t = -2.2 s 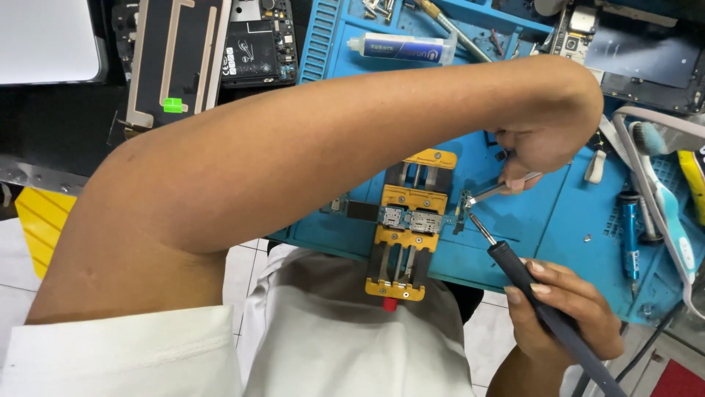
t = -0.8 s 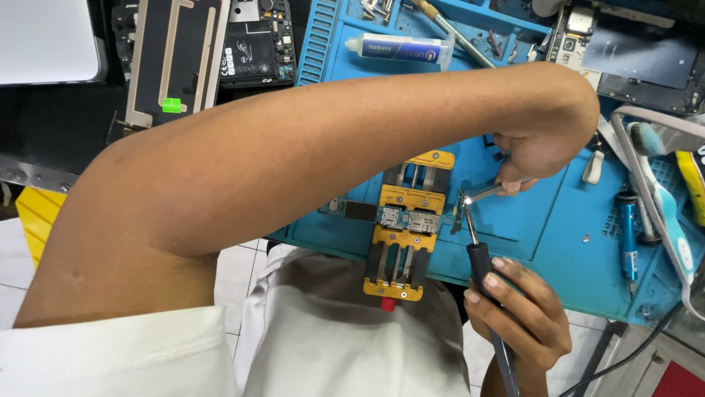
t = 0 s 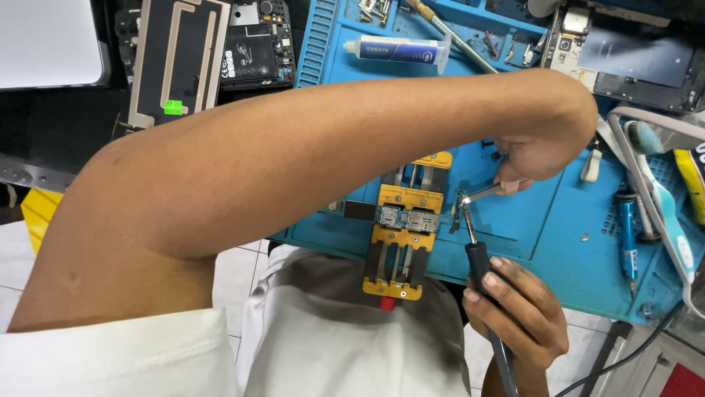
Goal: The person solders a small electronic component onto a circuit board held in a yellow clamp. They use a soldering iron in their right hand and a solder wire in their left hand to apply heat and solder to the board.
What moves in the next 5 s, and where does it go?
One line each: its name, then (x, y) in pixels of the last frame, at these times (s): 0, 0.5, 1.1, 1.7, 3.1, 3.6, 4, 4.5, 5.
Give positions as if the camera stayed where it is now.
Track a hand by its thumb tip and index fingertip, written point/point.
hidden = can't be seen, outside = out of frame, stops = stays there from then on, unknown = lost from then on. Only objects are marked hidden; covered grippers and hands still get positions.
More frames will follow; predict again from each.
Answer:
dark soldering iron: (491, 320) (492, 318) (494, 319) (493, 320) (497, 321) (502, 319) stops
metal tweezers: (499, 187) (500, 186) (509, 184) (511, 186) hidden hidden hidden (486, 96) (486, 96)
left hand: (505, 190)/(504, 186) (508, 184)/(500, 177) (513, 185)/(516, 178) (513, 181)/(498, 167) (489, 87)/(532, 55) (468, 60)/(486, 96) (456, 69)/(519, 71) (388, 289)/(382, 271) (361, 263)/(359, 246)
right hand: (464, 290)/(471, 295) (466, 289)/(473, 294) (467, 290)/(475, 295) (468, 288)/(476, 294) (471, 289)/(481, 299) (476, 291)/(487, 297) (482, 298)/(498, 303) stops

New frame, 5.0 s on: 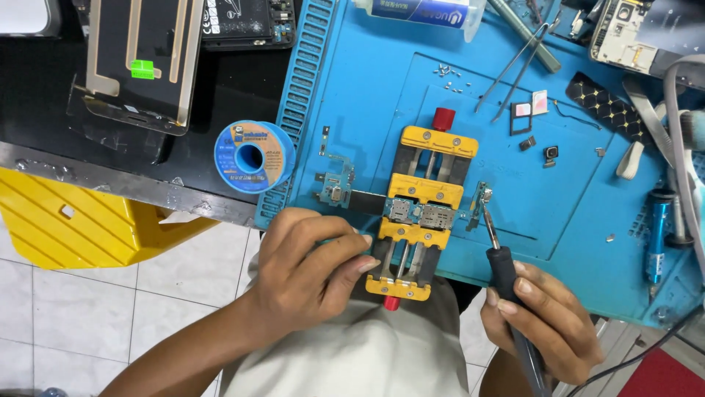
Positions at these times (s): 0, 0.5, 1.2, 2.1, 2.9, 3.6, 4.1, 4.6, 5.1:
dark soldering iron: (514, 316) (517, 317) (520, 316) (520, 317) (526, 316) (606, 286) (622, 250) (633, 257) (625, 259)
left hand: (368, 260)/(365, 240) (364, 255)/(362, 237) (365, 253)/(365, 237) (368, 252)/(365, 237) (396, 302)/(383, 274) (418, 312)/(414, 301) stops
right hand: (490, 296)/(505, 301) (495, 297)/(508, 302) (494, 295)/(512, 301) (495, 297)/(516, 304) (496, 297)/(521, 303) (574, 279)/(587, 265) (600, 248)/(598, 224) (610, 255)/(612, 232) (595, 258)/(605, 237)

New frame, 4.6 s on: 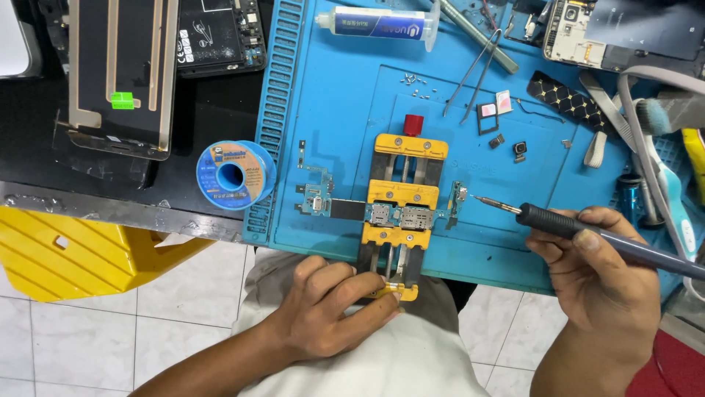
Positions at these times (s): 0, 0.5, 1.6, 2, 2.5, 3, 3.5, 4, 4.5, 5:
right hand: (582, 238)/(582, 216) (569, 242)/(576, 221) (573, 239)/(576, 217) (576, 235)/(576, 214) stops

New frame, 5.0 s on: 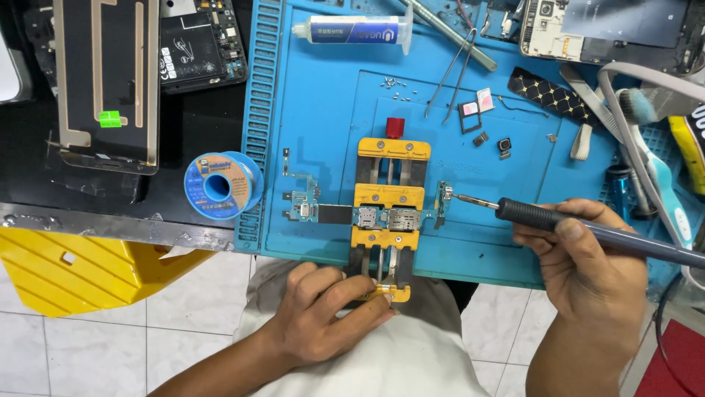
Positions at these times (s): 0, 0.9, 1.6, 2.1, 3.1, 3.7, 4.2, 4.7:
dark soldering iron: (586, 230) (588, 233) (585, 234) (584, 234) (581, 238) (581, 241) (579, 244) (575, 247)
metal-handled precision knife: (448, 31) (448, 31) (448, 31) (448, 31) (467, 77) (542, 71) (669, 61) (583, 139)
left hand: (393, 309)/(383, 302) (323, 275)/(324, 276) (276, 203)/(269, 198) (388, 68)/(398, 96) (426, 24)/(480, 11) unknown
right hand: (567, 223)/(560, 204) (565, 225)/(561, 207) (564, 227)/(560, 208) (564, 228)/(561, 210) (556, 232)/(553, 214) (557, 232)/(553, 214) (556, 240)/(558, 224) (549, 244)/(556, 224)

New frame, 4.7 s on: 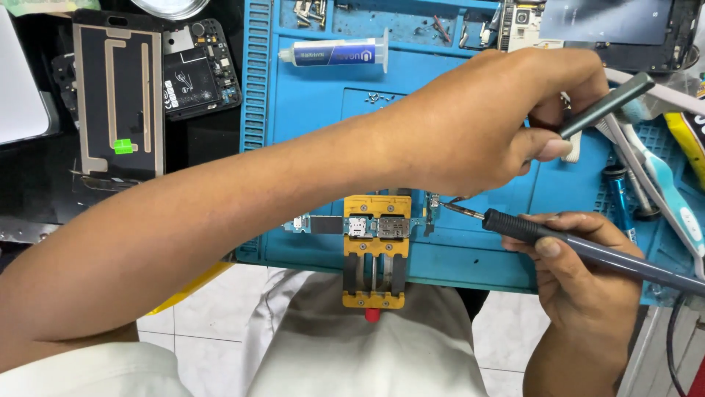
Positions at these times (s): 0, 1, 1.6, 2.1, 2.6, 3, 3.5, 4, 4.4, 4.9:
metal-handled precision knife: (556, 135) (553, 149) (552, 153) (548, 153) (547, 156) stops
left hand: (553, 145)/(569, 120) (571, 162)/(585, 142) (568, 169)/(574, 152) (566, 166)/(561, 146) (568, 164)/(562, 146) (565, 165)/(554, 144) (567, 169)/(567, 144) (566, 169)/(572, 147) (565, 167)/(575, 147) (566, 168)/(565, 145)

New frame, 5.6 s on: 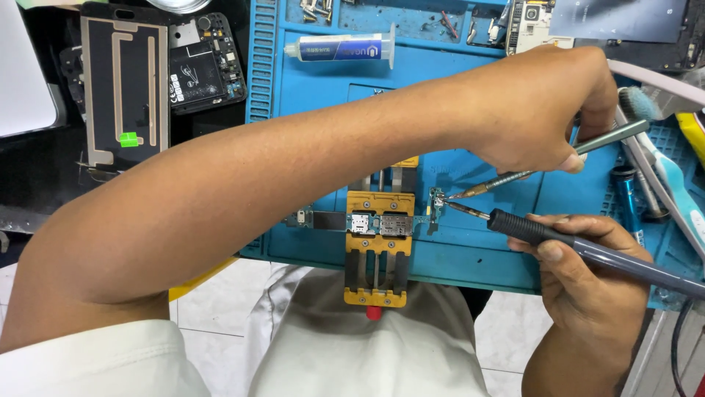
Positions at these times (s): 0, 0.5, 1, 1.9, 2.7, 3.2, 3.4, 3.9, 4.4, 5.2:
left hand: (577, 169)/(578, 145) (576, 175)/(589, 144) (578, 177)/(592, 145) (577, 178)/(594, 148) (577, 179)/(592, 150) (575, 177)/(592, 150) (574, 174)/(580, 145) (576, 172)/(577, 149) (572, 169)/(571, 152) (568, 164)/(569, 151)

